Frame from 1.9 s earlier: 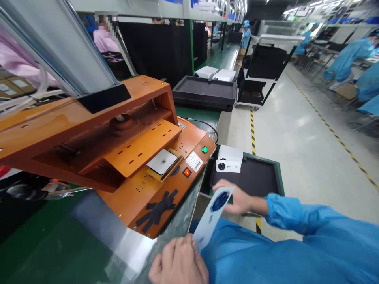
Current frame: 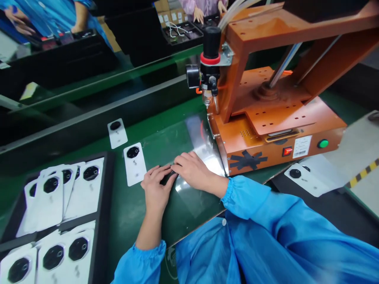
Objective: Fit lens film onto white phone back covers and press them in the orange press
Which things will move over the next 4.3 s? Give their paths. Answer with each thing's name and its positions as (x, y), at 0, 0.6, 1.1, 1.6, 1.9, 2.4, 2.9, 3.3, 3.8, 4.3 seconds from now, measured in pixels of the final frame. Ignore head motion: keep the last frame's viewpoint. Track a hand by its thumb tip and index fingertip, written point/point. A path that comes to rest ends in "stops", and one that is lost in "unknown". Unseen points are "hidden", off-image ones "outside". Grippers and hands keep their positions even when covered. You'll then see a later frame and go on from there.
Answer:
white phone back cover: (117, 133) (117, 133) (117, 133) (128, 123) (135, 125) (182, 196) (182, 193) stops
small clear lens film: hidden (177, 180) (200, 195) (201, 201) (202, 198) (175, 176) (175, 180) stops
left hand: (174, 173)/(172, 171) (177, 178)/(175, 165) (171, 160)/(164, 147) (140, 116)/(134, 114) (131, 131)/(128, 122) (194, 216)/(183, 197) (196, 214)/(188, 199) stops
right hand: (174, 170)/(173, 169) (178, 174)/(181, 176) (212, 196)/(209, 195) (213, 202)/(210, 203) (214, 200)/(212, 200) (178, 172)/(179, 175) (177, 172)/(177, 174) (174, 178)/(175, 181) (174, 176)/(178, 179) (176, 175)/(178, 179)

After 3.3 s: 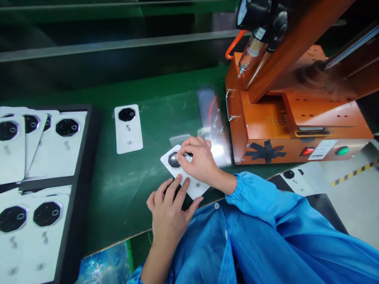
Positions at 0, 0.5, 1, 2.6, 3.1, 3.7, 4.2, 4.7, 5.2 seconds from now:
white phone back cover: hidden hidden hidden hidden hidden (367, 128) outside (369, 167) (351, 204)
white phone back cover: (185, 172) (186, 171) (187, 171) (254, 204) (349, 208) outside outside (335, 116) (359, 126)
small clear lens film: (175, 159) (174, 159) (175, 159) (216, 186) (280, 171) (350, 161) hidden hidden hidden
left hand: (197, 197)/(189, 181) (197, 197)/(190, 180) (196, 197)/(189, 180) (173, 188)/(175, 177) unknown
right hand: (178, 155)/(179, 160) (178, 154)/(181, 158) (180, 153)/(182, 158) (259, 222)/(241, 210) (329, 232)/(319, 219) (370, 225)/(377, 219) (351, 170)/(344, 156) (315, 123)/(299, 118) (331, 145)/(334, 127)

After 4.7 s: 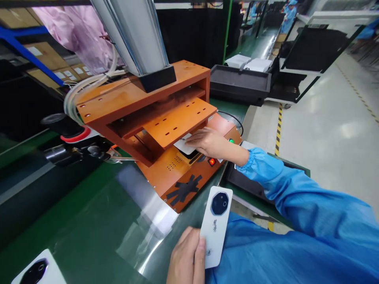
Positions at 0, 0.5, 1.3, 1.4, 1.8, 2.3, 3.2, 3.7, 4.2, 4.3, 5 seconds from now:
white phone back cover: (203, 177) (215, 201) (235, 206) (241, 204) (245, 164) stops
white phone back cover: (186, 144) (193, 147) (193, 147) (193, 147) hidden hidden hidden hidden hidden hidden hidden
white phone back cover: (40, 273) (40, 273) (40, 273) (40, 273) (40, 273) (40, 273) (40, 273) (40, 273) outside outside outside
small clear lens film: hidden hidden hidden hidden hidden hidden hidden hidden (125, 262) (119, 261) outside
right hand: (192, 146)/(184, 147) (206, 154)/(200, 142) (242, 203)/(233, 192) (242, 203)/(234, 195) (247, 164)/(248, 163) (232, 182)/(228, 180) (107, 238)/(109, 237) (117, 242)/(119, 247) (126, 263)/(127, 267) (117, 265)/(121, 268) (108, 270)/(112, 272)

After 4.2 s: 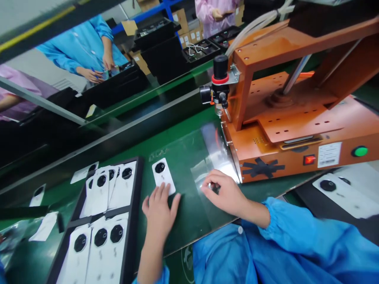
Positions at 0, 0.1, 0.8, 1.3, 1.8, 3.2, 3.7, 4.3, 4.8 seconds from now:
white phone back cover: (163, 177) (174, 195) (198, 204) (197, 203) (198, 203) (194, 201) (184, 217) (235, 229) (333, 223)
small clear lens film: (202, 186) (197, 183) (186, 193) (186, 194) (187, 194) (184, 192) (179, 198) (225, 198) (290, 202)
left hand: (178, 195)/(172, 185) (193, 215)/(183, 200) (218, 220)/(209, 209) (216, 217)/(209, 209) (216, 217)/(210, 209) (210, 220)/(204, 203) (190, 239)/(193, 219) (244, 257)/(248, 247) (262, 224)/(268, 209)
right hand: (202, 188)/(203, 190) (196, 185)/(197, 188) (186, 182)/(188, 185) (185, 189)/(188, 193) (187, 186)/(190, 190) (225, 221)/(217, 210) (228, 238)/(220, 220) (255, 254)/(248, 249) (372, 239)/(363, 231)

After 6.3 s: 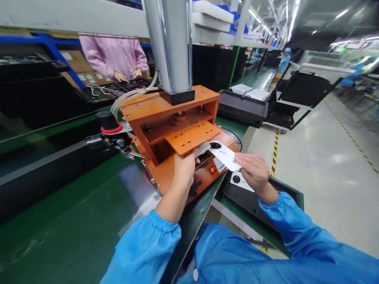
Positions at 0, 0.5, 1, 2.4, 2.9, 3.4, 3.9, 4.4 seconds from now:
white phone back cover: (201, 149) (202, 184) (204, 226) (239, 223) (236, 213) (241, 180) stops
white phone back cover: (225, 155) (193, 150) (194, 152) (203, 157) (203, 157) hidden hidden hidden
clear plastic backing sheet: hidden hidden hidden hidden hidden hidden (149, 253) (149, 269)
right hand: (240, 164)/(234, 160) (199, 151)/(193, 150) (202, 155)/(194, 155) (256, 211)/(229, 211) (236, 211)/(231, 211) (244, 181)/(243, 179) (219, 214)/(211, 213) (106, 240)/(98, 241)

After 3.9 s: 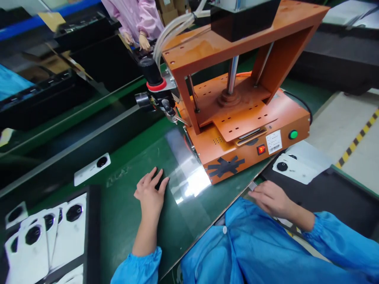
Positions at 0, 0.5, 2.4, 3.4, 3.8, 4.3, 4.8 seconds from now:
white phone back cover: (92, 169) (92, 169) (92, 169) (127, 203) (141, 218) (177, 209) (175, 217)
small clear lens film: hidden hidden (162, 187) (169, 177) (171, 174) (165, 198) (165, 203)
clear plastic backing sheet: (188, 204) (189, 214) outside hidden hidden hidden hidden
left hand: (166, 177)/(163, 171) (157, 188)/(157, 185) outside unknown
right hand: (257, 197)/(248, 194) (161, 187)/(155, 184) (162, 187)/(165, 186) (163, 196)/(164, 195) (168, 175)/(171, 178) (166, 187)/(168, 190) (164, 199)/(166, 200)

